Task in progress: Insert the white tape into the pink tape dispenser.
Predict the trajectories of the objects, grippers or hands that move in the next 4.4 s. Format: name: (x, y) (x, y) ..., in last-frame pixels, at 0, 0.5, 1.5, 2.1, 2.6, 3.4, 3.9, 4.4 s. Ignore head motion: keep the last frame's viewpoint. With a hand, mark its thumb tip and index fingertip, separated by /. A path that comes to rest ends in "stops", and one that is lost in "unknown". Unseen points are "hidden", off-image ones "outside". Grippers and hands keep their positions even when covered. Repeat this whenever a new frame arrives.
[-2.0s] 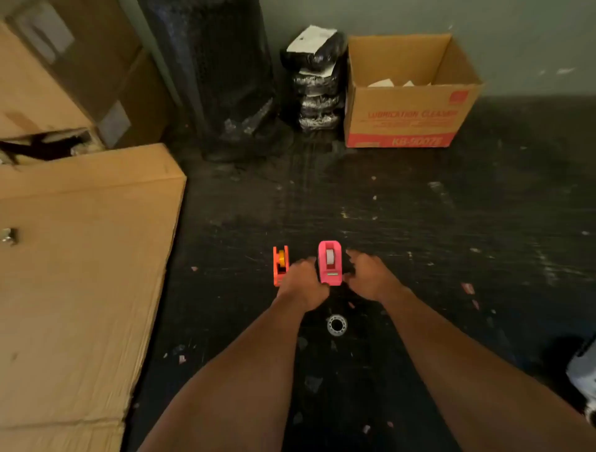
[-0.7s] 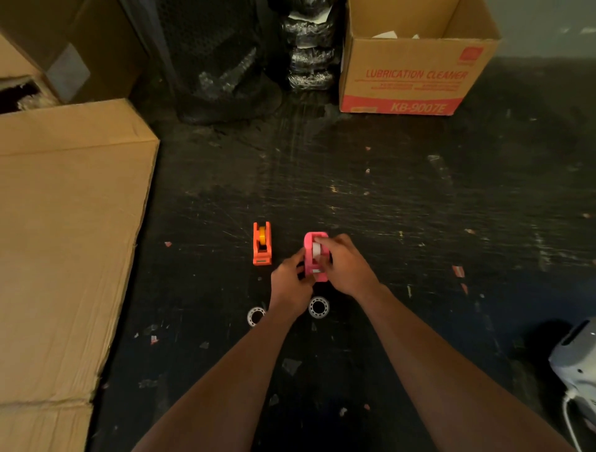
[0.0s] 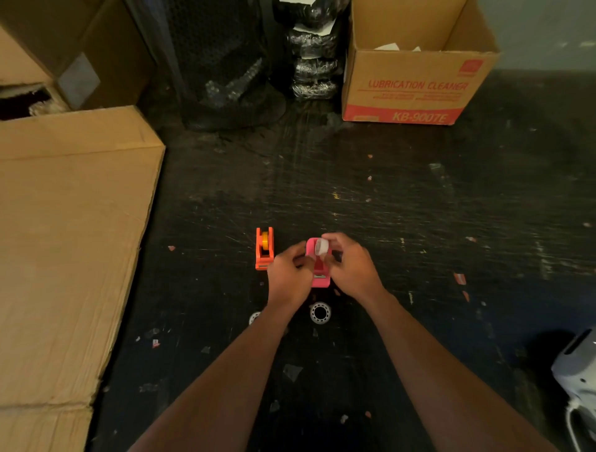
white tape roll: (321, 247) (319, 241) (350, 295) stops
white tape roll: (319, 313) (319, 313) (319, 313) (330, 276) (333, 247) (328, 245) (328, 248) (321, 251)
small clear tape spindle: hidden (316, 241) (314, 254) (314, 257) (322, 244) (325, 244) (328, 248) (321, 251)
left hand: (311, 256)/(309, 241) (311, 247)/(312, 234) (313, 258)/(312, 247) (313, 261)/(314, 249) (322, 249)/(323, 234) (320, 250)/(319, 239) (309, 265)/(306, 246) (317, 284)/(309, 259)
right hand: (325, 255)/(322, 235) (320, 251)/(323, 233) (341, 302)/(341, 279) (323, 281)/(322, 269) (335, 240)/(329, 239) (329, 244)/(326, 231) (327, 257)/(324, 236) (321, 259)/(315, 242)

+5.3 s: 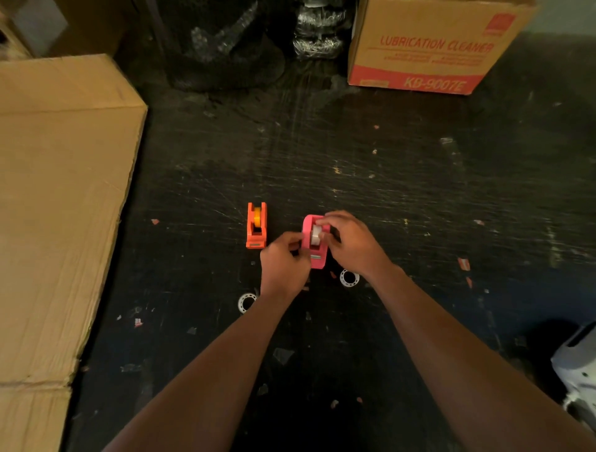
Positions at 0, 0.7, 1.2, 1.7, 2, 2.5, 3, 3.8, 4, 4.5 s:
left hand: (301, 251)/(305, 236) (309, 241)/(310, 239) (316, 244)/(312, 240) (308, 240)/(310, 233) (305, 241)/(310, 236) (310, 243)/(311, 234) (309, 236)/(316, 234) (315, 235)/(319, 233) (310, 243)/(315, 242) (313, 248)/(303, 242)
right hand: (325, 234)/(317, 221) (323, 235)/(317, 223) (323, 237)/(318, 222) (326, 237)/(318, 223) (322, 244)/(317, 223) (321, 246)/(317, 223) (319, 247)/(318, 223) (317, 247)/(319, 227) (322, 249)/(320, 226) (330, 235)/(324, 216)

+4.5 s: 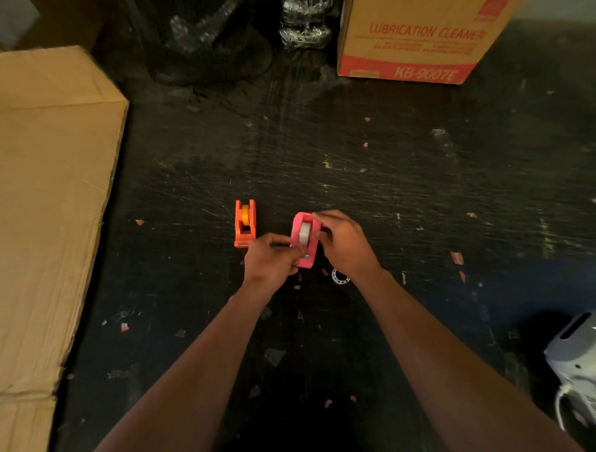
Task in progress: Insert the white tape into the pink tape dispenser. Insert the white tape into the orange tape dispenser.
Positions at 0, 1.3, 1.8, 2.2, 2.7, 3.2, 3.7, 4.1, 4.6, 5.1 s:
pink tape dispenser: (304, 240) (303, 238) (303, 239) (303, 238) (305, 208) stops
orange tape dispenser body: (245, 224) (245, 224) (245, 224) (245, 224) (245, 224) (245, 224) (245, 224) (236, 234) (226, 282) (216, 285)
orange dispenser side piece: (237, 223) (237, 223) (237, 223) (237, 223) (237, 223) (237, 223) (236, 225) (224, 233) (208, 285) (194, 290)
white tape roll: (305, 233) (306, 232) (304, 231) (304, 230) (305, 201) stops
yellow tape roll: (245, 214) (245, 214) (245, 214) (245, 214) (245, 214) (244, 215) (244, 215) (232, 224) (218, 274) (205, 277)
left hand: (304, 246)/(294, 240) (305, 256)/(294, 241) (305, 260)/(291, 242) (285, 248)/(293, 227) (286, 219)/(290, 199) (280, 216)/(280, 197) (224, 232)/(225, 216) (224, 232)/(228, 230) (213, 278)/(218, 255) (202, 281)/(206, 251)
right hand: (321, 232)/(315, 213) (316, 231)/(309, 215) (322, 238)/(321, 211) (322, 240)/(320, 219) (322, 211)/(313, 195) (321, 215)/(317, 194) (259, 236)/(255, 224) (243, 235)/(241, 235) (231, 281)/(235, 266) (221, 283)/(226, 253)

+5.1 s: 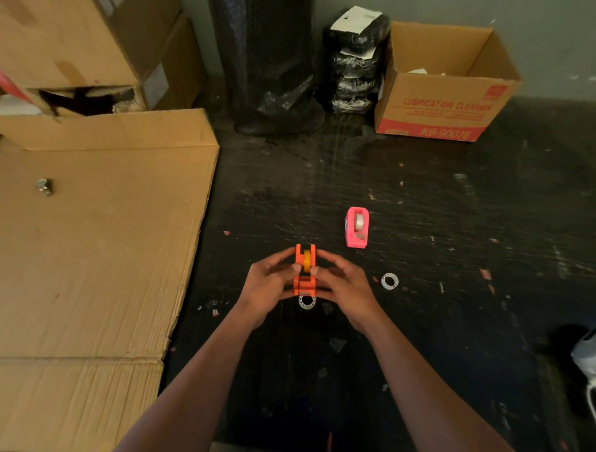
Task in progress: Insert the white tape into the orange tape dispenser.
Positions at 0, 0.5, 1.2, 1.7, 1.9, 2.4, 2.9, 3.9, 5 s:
orange tape dispenser body: (306, 271) (322, 270) (326, 271) (328, 282) (332, 282) (342, 280) (346, 272) (333, 267) (334, 265)
orange dispenser side piece: (298, 269) (285, 268) (273, 277) (273, 277) (273, 277) (273, 277) (273, 277) (273, 277) (296, 260)
white tape roll: (307, 301) (307, 301) (307, 301) (307, 301) (307, 301) (309, 300) (308, 268) (323, 256) (332, 254)
yellow tape roll: (306, 260) (319, 258) (323, 257) (295, 299) (293, 329) stops
left hand: (298, 267)/(298, 247) (287, 266)/(281, 250) (323, 256)/(320, 249) (299, 305)/(296, 286) (298, 335)/(296, 313) (317, 310)/(304, 289) (314, 271)/(306, 252) (318, 240)/(320, 244) (295, 264)/(291, 247)
right hand: (312, 269)/(313, 248) (324, 268)/(325, 250) (328, 269)/(329, 251) (330, 280)/(331, 261) (335, 281)/(336, 262) (346, 278)/(347, 258) (350, 268)/(351, 250) (338, 266)/(337, 245) (338, 264)/(338, 244)

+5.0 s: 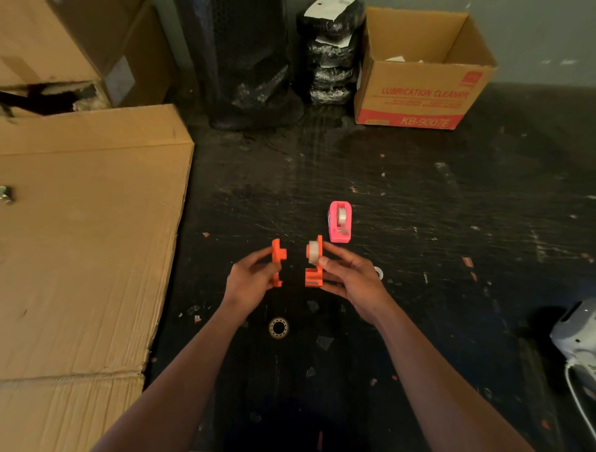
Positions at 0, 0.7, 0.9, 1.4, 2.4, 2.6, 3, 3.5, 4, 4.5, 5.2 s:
orange tape dispenser body: (317, 263) (316, 258) (316, 258) (312, 256) (299, 266) stops
orange dispenser side piece: (277, 261) (298, 256) (298, 255) (302, 254) (292, 264) stops
white tape roll: (314, 252) (315, 247) (314, 247) (312, 246) (299, 258) stops
left hand: (277, 265)/(272, 246) (298, 259)/(297, 237) (299, 258)/(297, 235) (304, 257)/(302, 235) (290, 268)/(297, 255) (289, 266)/(297, 253) (296, 263)/(295, 250) (295, 260)/(297, 256) (293, 259)/(293, 256) (296, 272)/(284, 260) (292, 290)/(289, 273)
right hand: (320, 262)/(320, 242) (321, 258)/(318, 237) (321, 258)/(318, 238) (319, 256)/(316, 235) (306, 268)/(300, 250) (303, 268)/(300, 252) (306, 270)/(307, 240) (306, 269)/(306, 240) (303, 271)/(305, 242) stops

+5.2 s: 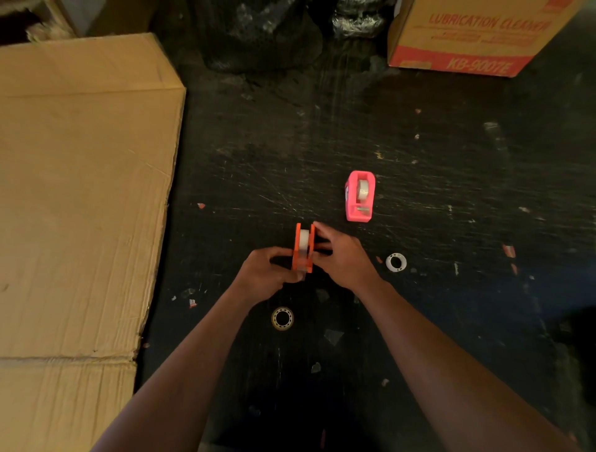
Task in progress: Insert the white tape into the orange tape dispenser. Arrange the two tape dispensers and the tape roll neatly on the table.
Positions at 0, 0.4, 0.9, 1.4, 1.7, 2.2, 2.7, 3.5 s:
orange tape dispenser body: (304, 249) (304, 248) (307, 237) (313, 201) stops
orange dispenser side piece: (297, 246) (296, 247) (299, 236) (306, 200) stops
white tape roll: (396, 262) (396, 262) (396, 262) (396, 262) (396, 262) (379, 263) (361, 264) (272, 201)
white tape roll: (304, 240) (304, 239) (306, 228) (314, 192) stops
yellow tape roll: (282, 319) (282, 319) (282, 319) (282, 319) (282, 319) (280, 312) (278, 304) (243, 203)
left hand: (299, 279)/(297, 257) (281, 276)/(285, 248) (292, 245)/(297, 224) (300, 206)/(304, 189) (298, 220)/(298, 208) (303, 311)/(290, 280) (286, 303)/(281, 293) (249, 206)/(248, 189)
right hand: (309, 255)/(314, 218) (313, 254)/(316, 217) (316, 240)/(311, 228) (326, 203)/(321, 190) (332, 220)/(329, 206) (382, 282)/(383, 248) (360, 277)/(359, 244) (270, 215)/(273, 189)

